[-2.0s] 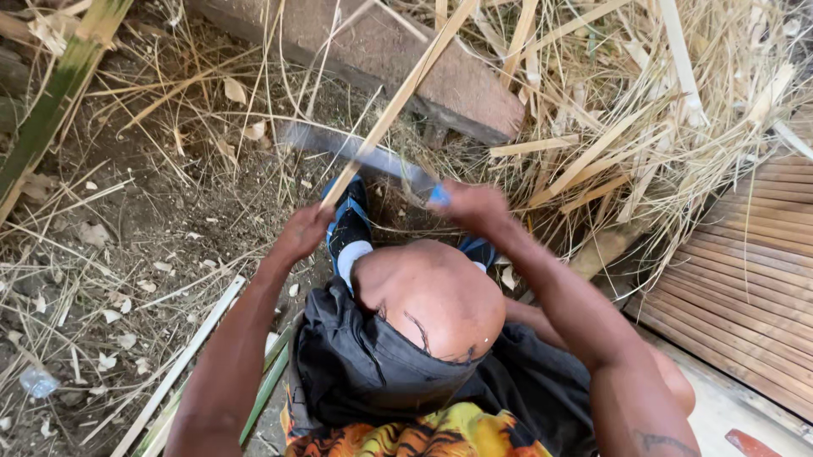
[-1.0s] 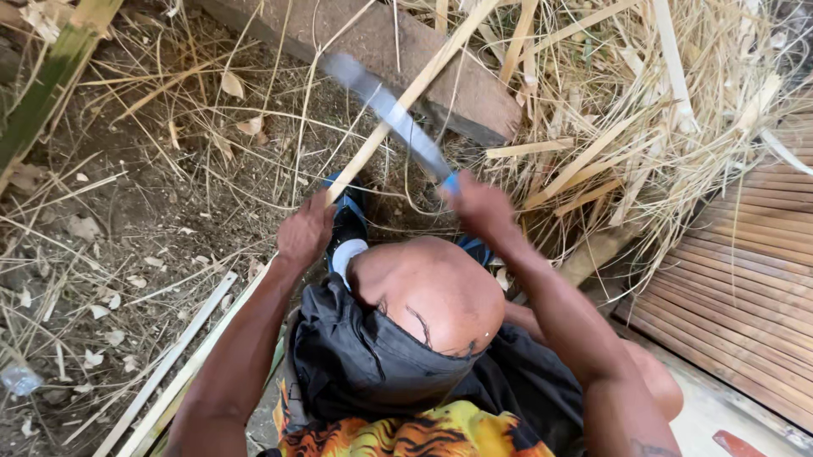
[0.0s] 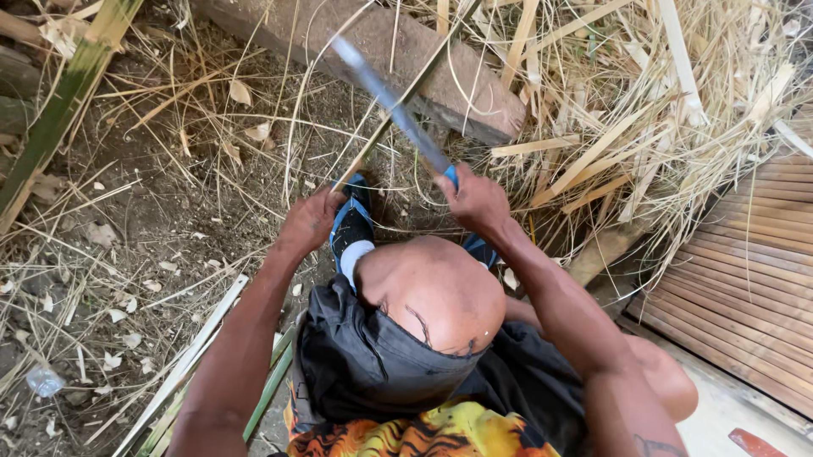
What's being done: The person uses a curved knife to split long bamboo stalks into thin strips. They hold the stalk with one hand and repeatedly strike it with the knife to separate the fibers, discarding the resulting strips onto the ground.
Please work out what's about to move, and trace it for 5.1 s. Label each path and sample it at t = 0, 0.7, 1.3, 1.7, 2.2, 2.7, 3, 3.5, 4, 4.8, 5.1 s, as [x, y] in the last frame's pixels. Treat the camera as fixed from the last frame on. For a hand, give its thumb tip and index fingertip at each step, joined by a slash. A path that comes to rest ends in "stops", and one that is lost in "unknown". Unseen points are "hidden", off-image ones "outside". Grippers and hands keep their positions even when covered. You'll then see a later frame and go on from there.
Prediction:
curved knife with blue handle: [400, 116] [451, 77] [366, 194] [483, 69] [424, 116] [472, 89] [553, 72] [513, 64] [433, 107] [508, 74] [420, 96]
long thin bamboo strip: [346, 178] [365, 146] [328, 198] [335, 190] [345, 175] [313, 217] [299, 227] [322, 210] [327, 196] [299, 223] [344, 187]
left hand: [332, 194]/[337, 202] [383, 146]/[383, 151] [309, 225]/[307, 215] [344, 202]/[329, 182] [344, 183]/[331, 192] [307, 230]/[292, 230] [293, 242]/[286, 244] [314, 216]/[311, 234] [318, 203]/[318, 223] [279, 222]/[281, 256] [341, 195]/[331, 204]
right hand: [439, 179]/[456, 183] [468, 148]/[482, 155] [430, 219]/[448, 207] [499, 138]/[517, 140] [470, 175]/[492, 175] [503, 155]/[522, 156] [553, 136]/[556, 147] [528, 133]/[546, 137] [473, 180]/[484, 179] [521, 141]/[525, 148] [461, 171]/[477, 175]

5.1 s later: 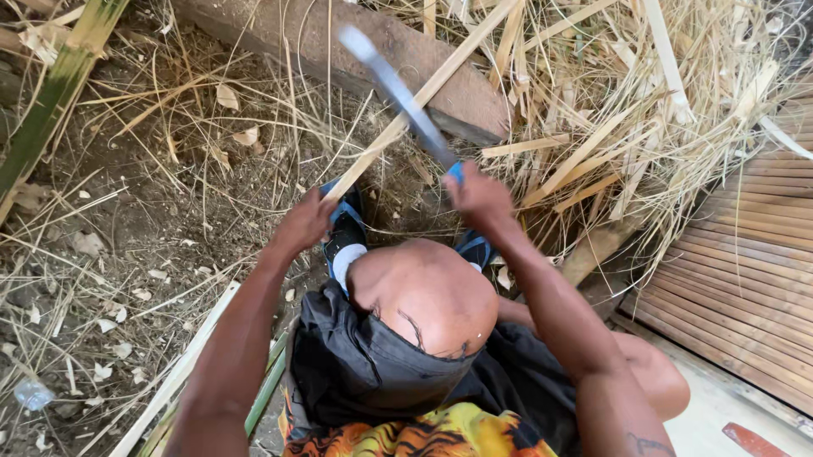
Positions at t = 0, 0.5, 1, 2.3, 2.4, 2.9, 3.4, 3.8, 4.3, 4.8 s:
curved knife with blue handle: [404, 102] [480, 74] [418, 114] [373, 135] [373, 129] [440, 84] [529, 70] [467, 74] [376, 162] [503, 54]
long thin bamboo strip: [333, 194] [305, 228] [292, 229] [307, 204] [312, 201] [321, 193] [306, 208] [316, 208] [303, 232] [250, 261]
left hand: [330, 202]/[321, 211] [304, 232]/[297, 247] [284, 241]/[274, 265] [306, 212]/[308, 199] [308, 209]/[306, 205] [355, 181]/[344, 168] [313, 212]/[307, 205] [323, 211]/[317, 214] [315, 220]/[316, 190] [336, 192]/[318, 152]
right hand: [448, 176]/[465, 178] [506, 142]/[526, 151] [486, 167]/[504, 171] [422, 197]/[442, 195] [422, 193]/[444, 188] [461, 163]/[478, 165] [512, 136]/[518, 143] [487, 154]/[502, 165] [433, 219]/[444, 211] [515, 141]/[528, 146]

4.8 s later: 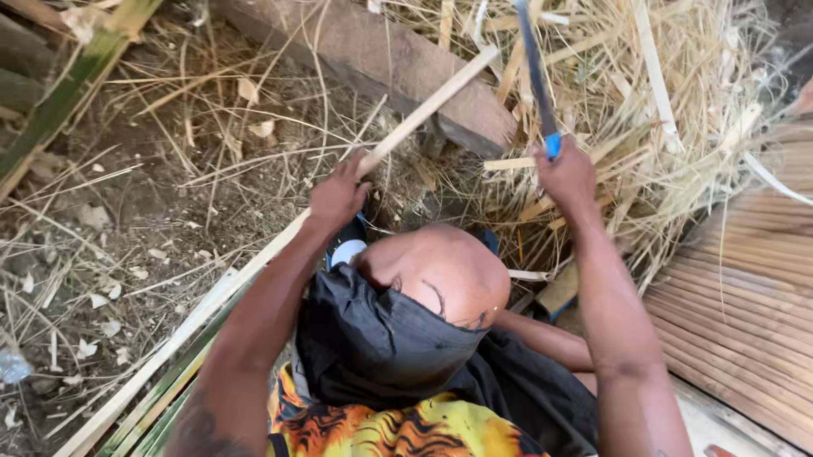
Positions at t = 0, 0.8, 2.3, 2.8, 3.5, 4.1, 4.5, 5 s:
curved knife with blue handle: [536, 76] [370, 82] [266, 129] [287, 21] [337, 49] [465, 89] [487, 125] [483, 126]
long thin bamboo strip: [286, 236] [46, 374] outside hidden hidden hidden hidden hidden
long green bamboo slat: [70, 86] [70, 86] [70, 86] outside outside [271, 194] [410, 141] [374, 209]
left hand: [367, 187]/[355, 147] [245, 191]/[234, 175] [203, 213]/[199, 211] [122, 91]/[76, 70] [92, 78]/[57, 96] [288, 194]/[268, 209] [395, 133]/[368, 91] [333, 209]/[335, 223]
right hand: [540, 155]/[551, 161] [420, 149]/[433, 137] [328, 182]/[337, 167] [296, 81]/[314, 80] [347, 114]/[356, 119] [450, 172]/[457, 185] [468, 185]/[476, 194] [480, 186]/[488, 187]

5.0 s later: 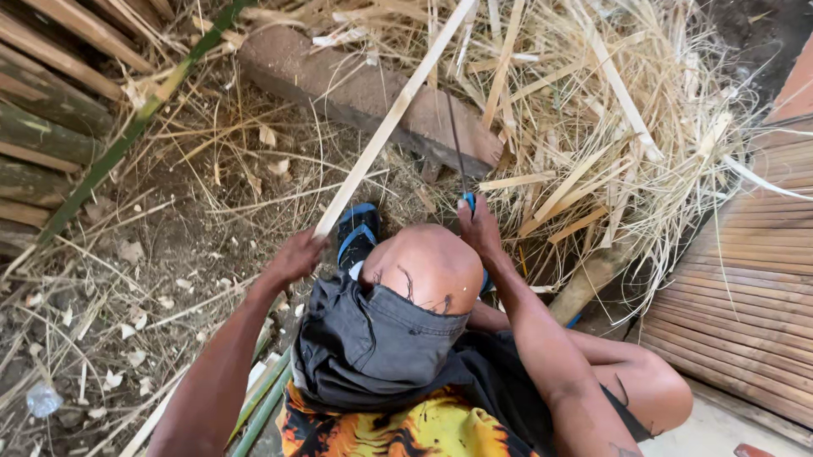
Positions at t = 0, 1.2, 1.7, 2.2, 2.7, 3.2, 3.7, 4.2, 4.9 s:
curved knife with blue handle: [459, 150] [372, 160] [385, 127] [389, 124] [367, 146] [395, 128] [362, 176] [367, 193] [404, 136]
long green bamboo slat: [337, 207] [329, 206] [323, 201] [322, 196] [317, 196] [323, 199] [323, 209] [325, 208] [315, 233]
left hand: [323, 235]/[326, 249] [338, 231]/[321, 230] [324, 236]/[303, 234] [330, 230]/[307, 215] [324, 223]/[301, 223] [327, 230]/[306, 232] [305, 254]/[293, 244] [320, 239]/[307, 232] [311, 258]/[290, 248]
right hand: [461, 205]/[469, 206] [416, 201]/[435, 199] [433, 169]/[453, 163] [421, 174]/[441, 173] [414, 190]/[430, 192] [436, 178]/[455, 176] [415, 212]/[431, 206] [412, 209]/[434, 203] [438, 167]/[460, 166]

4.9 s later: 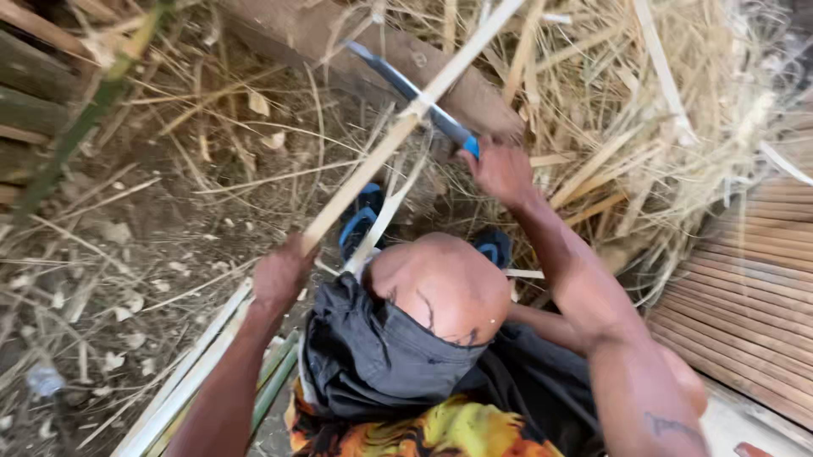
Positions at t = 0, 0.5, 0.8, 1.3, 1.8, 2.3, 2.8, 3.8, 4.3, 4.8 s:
curved knife with blue handle: [419, 99] [463, 72] [402, 88] [358, 142] [401, 91] [395, 136] [465, 73] [411, 84] [430, 101] [466, 77]
long green bamboo slat: [320, 226] [316, 216] [357, 155] [326, 172] [324, 174] [305, 199] [305, 223] [350, 162] [318, 202] [349, 169]
left hand: [314, 236]/[291, 224] [315, 237]/[289, 230] [371, 165]/[352, 163] [339, 189]/[320, 191] [349, 168]/[330, 156] [304, 225]/[292, 212] [309, 232]/[292, 217] [359, 190]/[347, 176] [314, 240]/[299, 225] [366, 174]/[351, 160]
right hand: [457, 138]/[481, 136] [490, 131]/[505, 140] [445, 153]/[466, 152] [437, 163]/[456, 161] [439, 153]/[460, 157] [439, 179]/[462, 174] [494, 132]/[514, 132] [452, 152]/[469, 163] [473, 168]/[495, 162] [482, 144]/[500, 149]

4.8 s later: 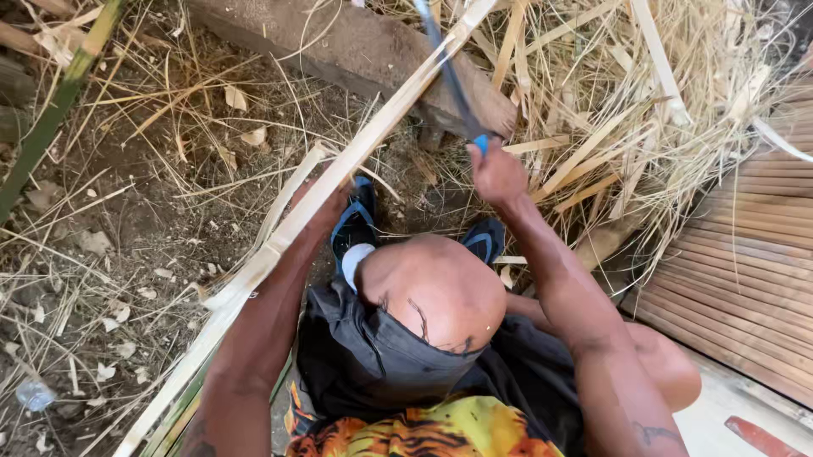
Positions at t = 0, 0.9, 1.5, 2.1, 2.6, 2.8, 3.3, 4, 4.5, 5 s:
curved knife with blue handle: [451, 76] [408, 99] [371, 106] [487, 68] [439, 74] [442, 72] [440, 69] [401, 83] [411, 134] [496, 49]
long green bamboo slat: [337, 175] [318, 212] [323, 214] [350, 178] [316, 219] [338, 202] [341, 183] [339, 206] [325, 207] [313, 202]
left hand: [354, 179]/[339, 166] [309, 237]/[298, 227] [297, 244]/[291, 230] [371, 181]/[357, 157] [312, 254]/[297, 231] [347, 230]/[321, 211] [362, 168]/[367, 167] [354, 199]/[350, 196] [325, 225]/[316, 224] [296, 240]/[285, 245]
right hand: [470, 145]/[490, 148] [448, 150]/[473, 138] [428, 168]/[446, 166] [504, 121]/[520, 124] [479, 136]/[505, 133] [475, 143]/[496, 144] [472, 141]/[491, 140] [446, 156]/[465, 157] [460, 159]/[473, 152] [518, 120]/[537, 129]

